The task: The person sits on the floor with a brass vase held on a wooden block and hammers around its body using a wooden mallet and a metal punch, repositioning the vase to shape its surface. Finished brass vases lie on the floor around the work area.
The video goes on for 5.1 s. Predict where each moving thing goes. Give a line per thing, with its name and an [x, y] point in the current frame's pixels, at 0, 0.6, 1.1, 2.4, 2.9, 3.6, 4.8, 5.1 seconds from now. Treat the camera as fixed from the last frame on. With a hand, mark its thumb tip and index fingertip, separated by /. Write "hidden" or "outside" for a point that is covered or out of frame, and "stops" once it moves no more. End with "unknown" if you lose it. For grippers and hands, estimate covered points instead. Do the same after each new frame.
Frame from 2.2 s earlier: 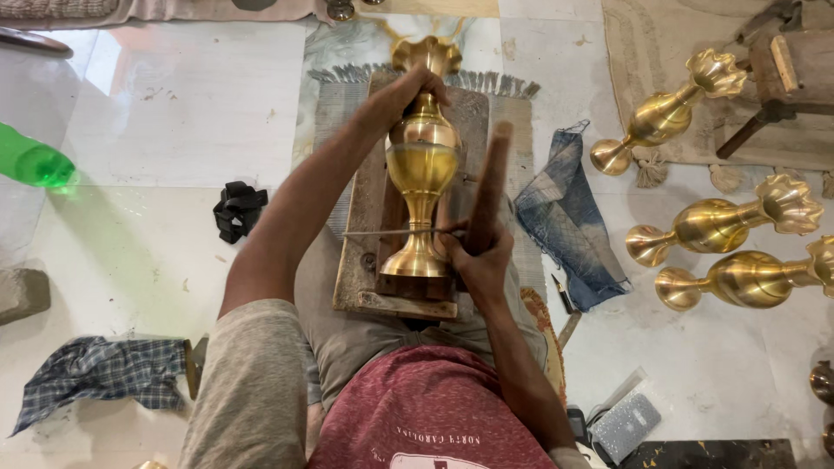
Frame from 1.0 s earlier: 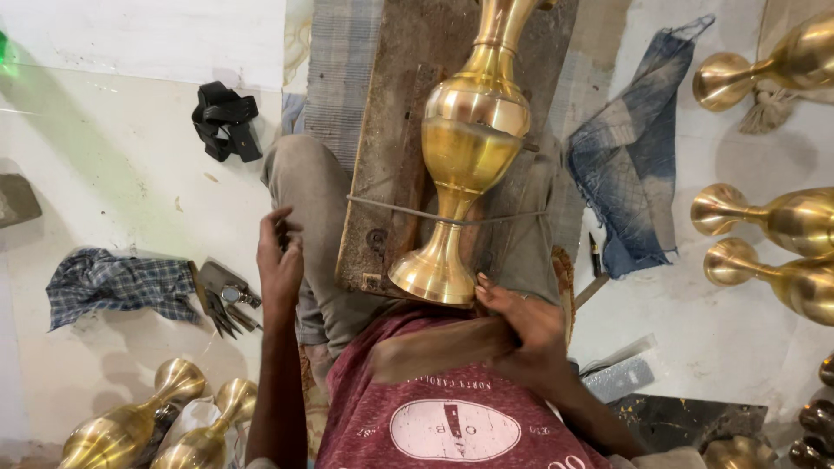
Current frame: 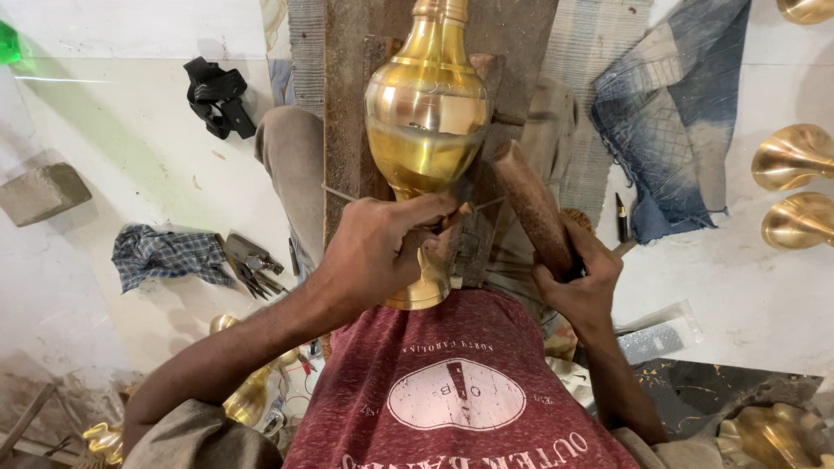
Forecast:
brass vase: [426, 133] [414, 133] [417, 137] [428, 134] [442, 130] [475, 125] [496, 115] [464, 118]
wooden mallet stick: [534, 211] [540, 217] [533, 194] [573, 207] [528, 217] [602, 177] [452, 335] [535, 301]
metal punch: [450, 219] [443, 217] [439, 218] [425, 222] [429, 217] [463, 215] [404, 192] [455, 205]
left hand: [420, 239]/[450, 198] [407, 249]/[443, 198] [406, 247]/[430, 208] [414, 247]/[434, 209] [419, 240]/[438, 210] [437, 227]/[463, 203] [422, 213]/[408, 182] [442, 224]/[453, 184]
right hand: [540, 256]/[560, 212] [570, 269]/[571, 213] [552, 263]/[550, 202] [585, 270]/[579, 213] [594, 245]/[570, 216] [629, 245]/[607, 184] [488, 282]/[495, 277] [502, 287]/[510, 269]

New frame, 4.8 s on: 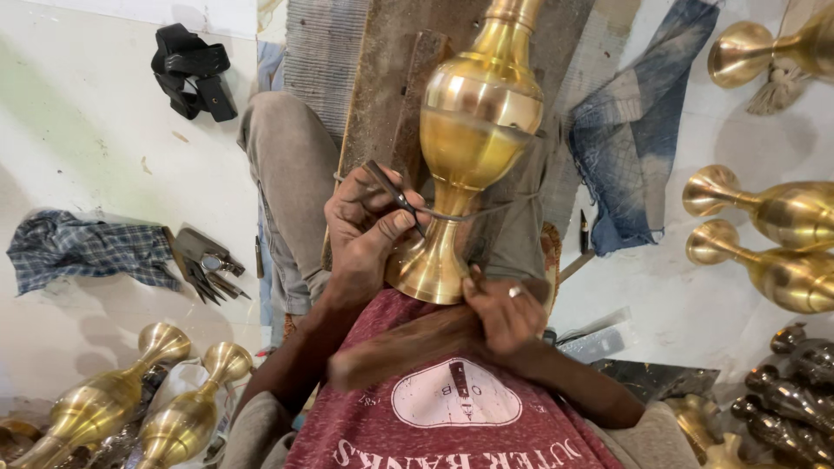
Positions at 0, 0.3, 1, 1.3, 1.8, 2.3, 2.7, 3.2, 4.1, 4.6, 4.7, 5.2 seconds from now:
brass vase: [478, 130] [458, 129] [432, 128] [433, 127] [437, 127] [457, 129] [466, 128] [486, 131] [500, 128] [471, 119] [467, 117] [441, 118]
wooden mallet stick: [424, 341] [504, 307] [530, 231] [549, 204] [508, 221] [529, 216] [576, 182] [592, 209] [454, 332] [437, 347] [429, 329] [525, 238]
metal punch: [394, 194] [445, 211] [446, 217] [442, 213] [434, 212] [447, 213] [457, 209] [467, 217] [404, 186] [390, 183] [396, 202] [447, 204]
left hand: [411, 216]/[399, 184] [431, 228]/[447, 190] [410, 236]/[444, 201] [399, 241]/[443, 192] [409, 234]/[436, 197] [414, 228]/[449, 197] [428, 230]/[452, 195] [428, 217]/[476, 201] [422, 201]/[414, 178] [407, 203]/[395, 174] [410, 224]/[400, 189] [423, 230]/[450, 186]
right hand: [459, 289]/[467, 284] [472, 294]/[482, 277] [549, 278]/[553, 220] [546, 262]/[571, 205] [540, 270]/[534, 215] [562, 261]/[557, 207] [572, 245]/[585, 182] [598, 261]/[616, 194] [489, 337]/[478, 284] [452, 300]/[456, 291] [449, 307]/[462, 283] [494, 265]/[506, 241]

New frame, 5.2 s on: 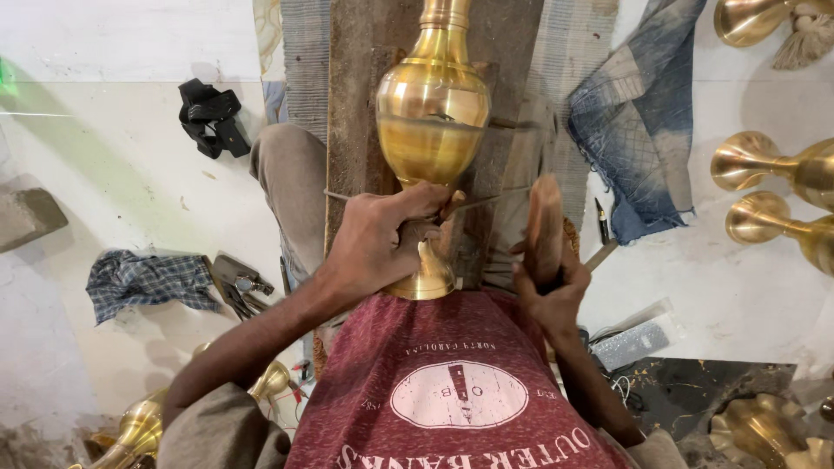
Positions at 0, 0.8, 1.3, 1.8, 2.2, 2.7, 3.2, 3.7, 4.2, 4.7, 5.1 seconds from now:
brass vase: [431, 125] [420, 130] [427, 128] [446, 126] [462, 124] [483, 124] [503, 123] [507, 124] [469, 124] [426, 131] [416, 135]
wooden mallet stick: [545, 234] [532, 204] [529, 194] [533, 213] [569, 178] [614, 169] [608, 170] [491, 312] [458, 332] [518, 232] [519, 231]
metal punch: [448, 207] [445, 211] [438, 207] [453, 211] [462, 205] [477, 209] [482, 208] [428, 201] [424, 247] [449, 213] [438, 217]
left hand: [429, 235]/[448, 189] [409, 238]/[439, 199] [405, 234]/[432, 196] [415, 225]/[458, 194] [434, 232]/[460, 189] [434, 220]/[483, 189] [451, 222]/[486, 193] [440, 212]/[430, 185] [435, 266]/[428, 231] [412, 242]/[447, 198] [415, 254]/[439, 198]
right hand: [515, 265]/[525, 240] [553, 259]/[552, 204] [544, 249]/[539, 199] [566, 253]/[553, 200] [591, 231]/[587, 163] [611, 231]/[626, 152] [635, 223]/[616, 142] [536, 322]/[498, 270] [477, 314]/[486, 278] [526, 272]/[538, 220] [548, 268]/[540, 216]

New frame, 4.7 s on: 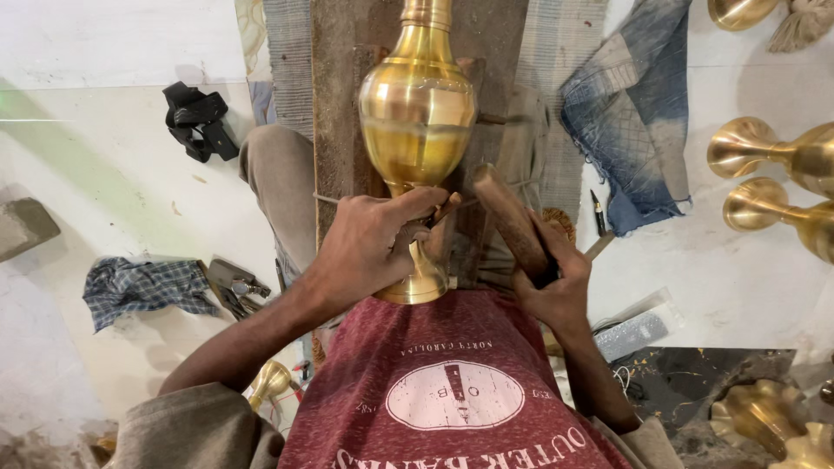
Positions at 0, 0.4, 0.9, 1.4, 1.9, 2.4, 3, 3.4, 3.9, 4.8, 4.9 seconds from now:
brass vase: [417, 128] [407, 132] [409, 128] [430, 129] [455, 125] [482, 128] [497, 128] [474, 123] [419, 133] [409, 133] [410, 133]
wooden mallet stick: [515, 225] [515, 225] [505, 197] [529, 204] [540, 201] [569, 184] [494, 324] [463, 341] [522, 227] [540, 177] [504, 204]
metal punch: [443, 210] [432, 214] [425, 209] [440, 215] [447, 214] [470, 220] [431, 207] [420, 252] [439, 214] [426, 212] [427, 212]
left hand: [407, 240]/[441, 195] [410, 252]/[432, 195] [391, 248]/[419, 199] [403, 235]/[437, 205] [422, 233]/[445, 205] [440, 224]/[471, 206] [434, 222]/[431, 190] [434, 272]/[426, 236] [409, 245]/[434, 195] [394, 249]/[421, 200] [394, 251]/[419, 201]
right hand: [523, 265]/[534, 213] [545, 262]/[535, 210] [543, 248]/[530, 206] [561, 245]/[546, 183] [601, 240]/[554, 182] [608, 234]/[578, 158] [548, 327]/[493, 275] [485, 315]/[490, 275] [518, 258]/[528, 222] [543, 233]/[551, 161] [540, 247]/[521, 183]

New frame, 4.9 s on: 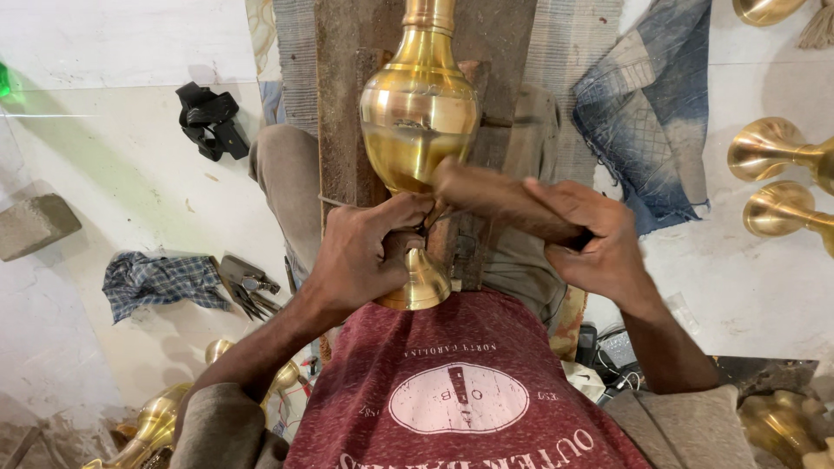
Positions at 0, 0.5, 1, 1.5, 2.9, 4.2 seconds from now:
brass vase: [418, 133] [438, 133] [461, 130] [458, 119] [403, 105] [381, 115]
wooden mallet stick: [513, 205] [570, 193] [559, 196] [537, 205] [527, 195] [513, 196]
metal punch: [434, 212] [448, 221] [461, 216] [392, 212] [467, 173] [431, 173]
left hand: [401, 250]/[426, 201] [418, 232]/[450, 203] [431, 245]/[457, 197] [411, 228]/[390, 198] [424, 179]/[465, 160] [387, 206]/[429, 161]
right hand: [549, 249]/[531, 183] [569, 239]/[581, 173] [601, 239]/[578, 172] [510, 248]/[517, 219] [518, 259]/[549, 211] [533, 262]/[557, 209]

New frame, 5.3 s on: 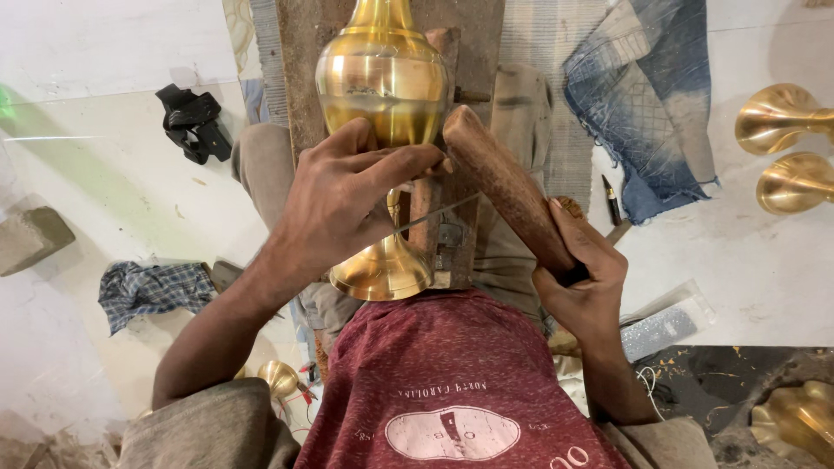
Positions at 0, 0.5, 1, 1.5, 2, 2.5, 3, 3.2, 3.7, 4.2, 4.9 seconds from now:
brass vase: [382, 102] [393, 100] [406, 101] [423, 101] [435, 97] [466, 95] [472, 95] [470, 103] [474, 99] [488, 107] [508, 79]
wooden mallet stick: [513, 193] [551, 186] [542, 161] [589, 95] [572, 128] [560, 166] [613, 61] [559, 95] [679, 115] [592, 93] [542, 121]
metal punch: [435, 168] [443, 171] [454, 165] [464, 160] [474, 170] [482, 168] [490, 166] [487, 162] [446, 161] [475, 149] hidden
left hand: [406, 182]/[434, 153] [435, 201]/[444, 154] [417, 190]/[450, 150] [439, 203]/[447, 148] [462, 187]/[470, 151] [486, 182]/[500, 161] [486, 176]/[483, 141] [479, 183]/[474, 148] [453, 162]/[449, 143] [477, 153]/[474, 130] [484, 179]/[487, 139]
right hand: [547, 265]/[557, 204] [556, 266]/[583, 202] [577, 243]/[606, 182] [579, 196]/[606, 113] [616, 220]/[633, 142] [647, 223]/[642, 169] [644, 184]/[671, 69] [654, 197]/[631, 86] [614, 213]/[636, 155] [665, 192]/[676, 124] [696, 155]/[701, 122]

